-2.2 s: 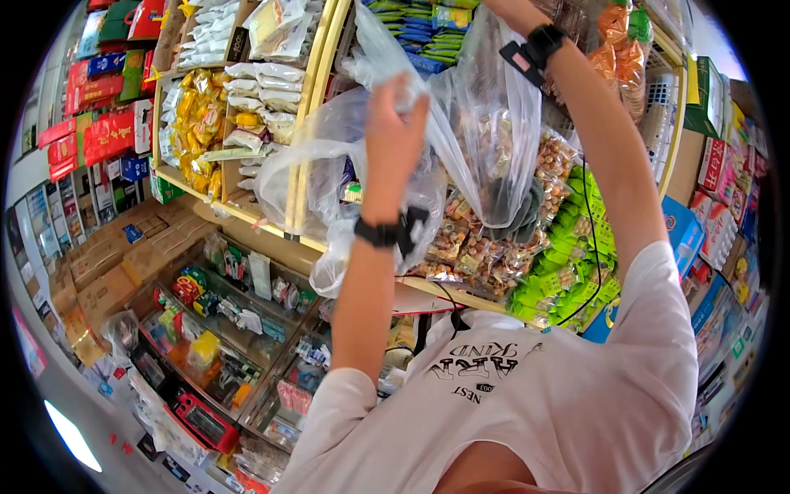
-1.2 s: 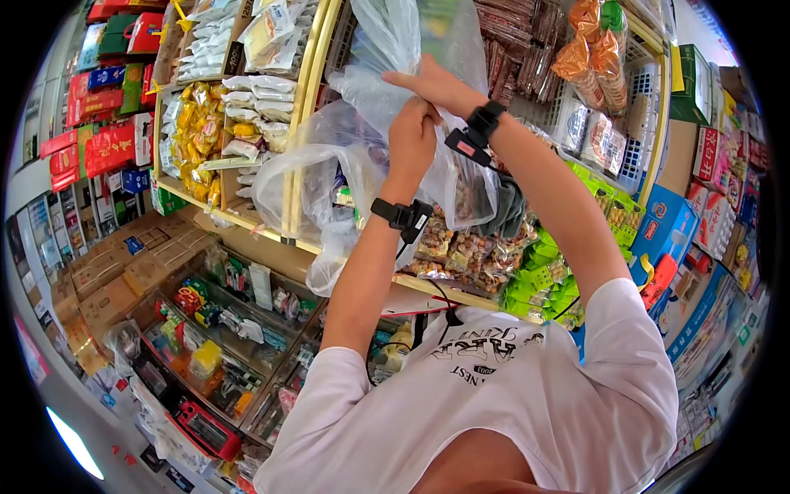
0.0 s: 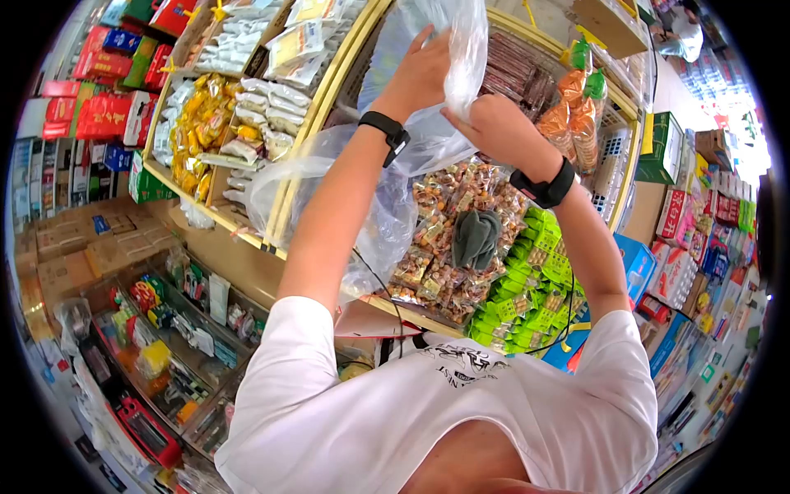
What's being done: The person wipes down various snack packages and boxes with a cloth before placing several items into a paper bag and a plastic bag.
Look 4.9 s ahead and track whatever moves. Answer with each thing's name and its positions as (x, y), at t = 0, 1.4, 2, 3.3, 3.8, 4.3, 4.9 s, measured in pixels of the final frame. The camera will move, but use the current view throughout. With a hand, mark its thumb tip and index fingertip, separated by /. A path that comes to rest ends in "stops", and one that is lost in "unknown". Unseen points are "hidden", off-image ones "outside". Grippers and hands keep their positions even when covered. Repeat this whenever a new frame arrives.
clear plastic bag of blue and green snack packets: (426, 68) (317, 61) (195, 329) (300, 289) (306, 282) (306, 282) hidden
left hand: (454, 74)/(463, 40) outside (73, 363)/(67, 344) (302, 301)/(301, 301) (314, 314)/(316, 310) (321, 317)/(326, 310) (474, 240)/(479, 223)
right hand: (448, 115)/(465, 116) (472, 183)/(477, 155) (477, 163)/(478, 136) (372, 336)/(372, 320) (353, 317)/(354, 304) (394, 318)/(391, 308) (521, 197)/(519, 189)

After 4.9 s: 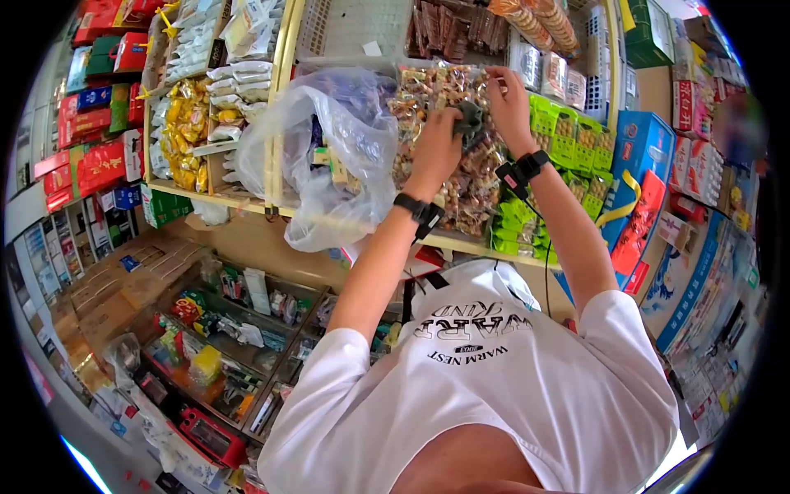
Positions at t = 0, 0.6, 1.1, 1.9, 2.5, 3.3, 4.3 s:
dark grey-green cloth: (469, 123) (331, 6) outside outside outside outside (393, 10)
left hand: (460, 136)/(459, 116) outside outside outside (357, 5)/outside outside (390, 8)/outside
right hand: (493, 77)/(489, 70) outside stops

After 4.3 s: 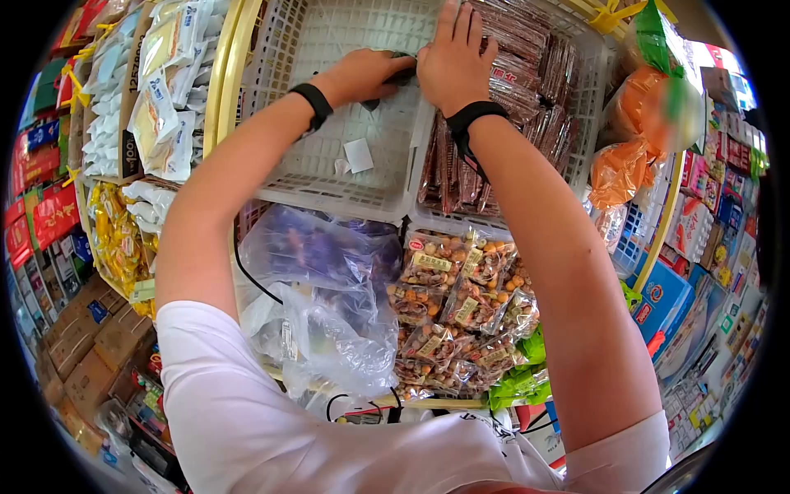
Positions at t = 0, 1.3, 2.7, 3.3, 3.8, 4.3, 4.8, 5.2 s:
dark grey-green cloth: (393, 74) (353, 15) (322, 161) (372, 175) (387, 250) (412, 370) (450, 356) (450, 356)
left hand: (390, 77)/(410, 55) (347, 23)/outside (315, 163)/(326, 140) (354, 171)/(393, 156) unknown

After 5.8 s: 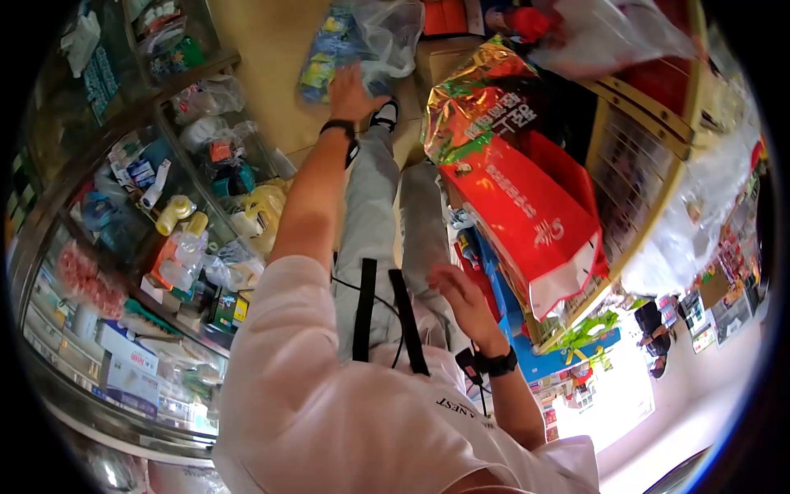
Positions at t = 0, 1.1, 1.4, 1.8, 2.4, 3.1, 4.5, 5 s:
clear plastic bag of blue and green snack packets: (358, 47) (337, 75) (341, 81) (341, 81) (345, 79) (336, 92) hidden (742, 258)
left hand: (385, 94)/(358, 55) (318, 129)/(313, 134) (343, 133)/(335, 132) (326, 131)/(325, 135) (338, 107)/(345, 123) (307, 121)/(294, 128) unknown
right hand: (443, 280)/(434, 267) (435, 259)/(423, 240) (433, 250)/(423, 235) (424, 250)/(415, 241) (426, 229)/(417, 227) (442, 208)/(431, 201) (729, 347)/(743, 317) (729, 260)/(735, 239)

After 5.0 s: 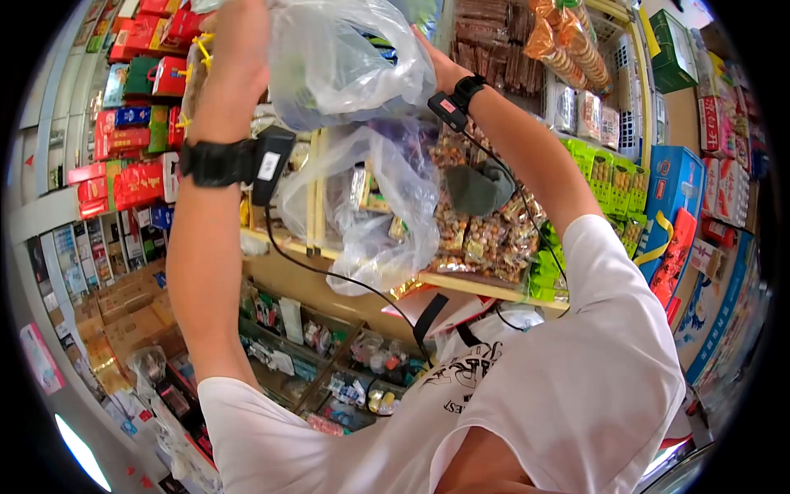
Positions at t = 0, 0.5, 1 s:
clear plastic bag of blue and green snack packets: (352, 59) (380, 58) (382, 77)
left hand: outside outside/(356, 5) (350, 116)/(326, 89)
right hand: (405, 29)/(381, 34) (419, 72)/(421, 66) (421, 96)/(431, 63)

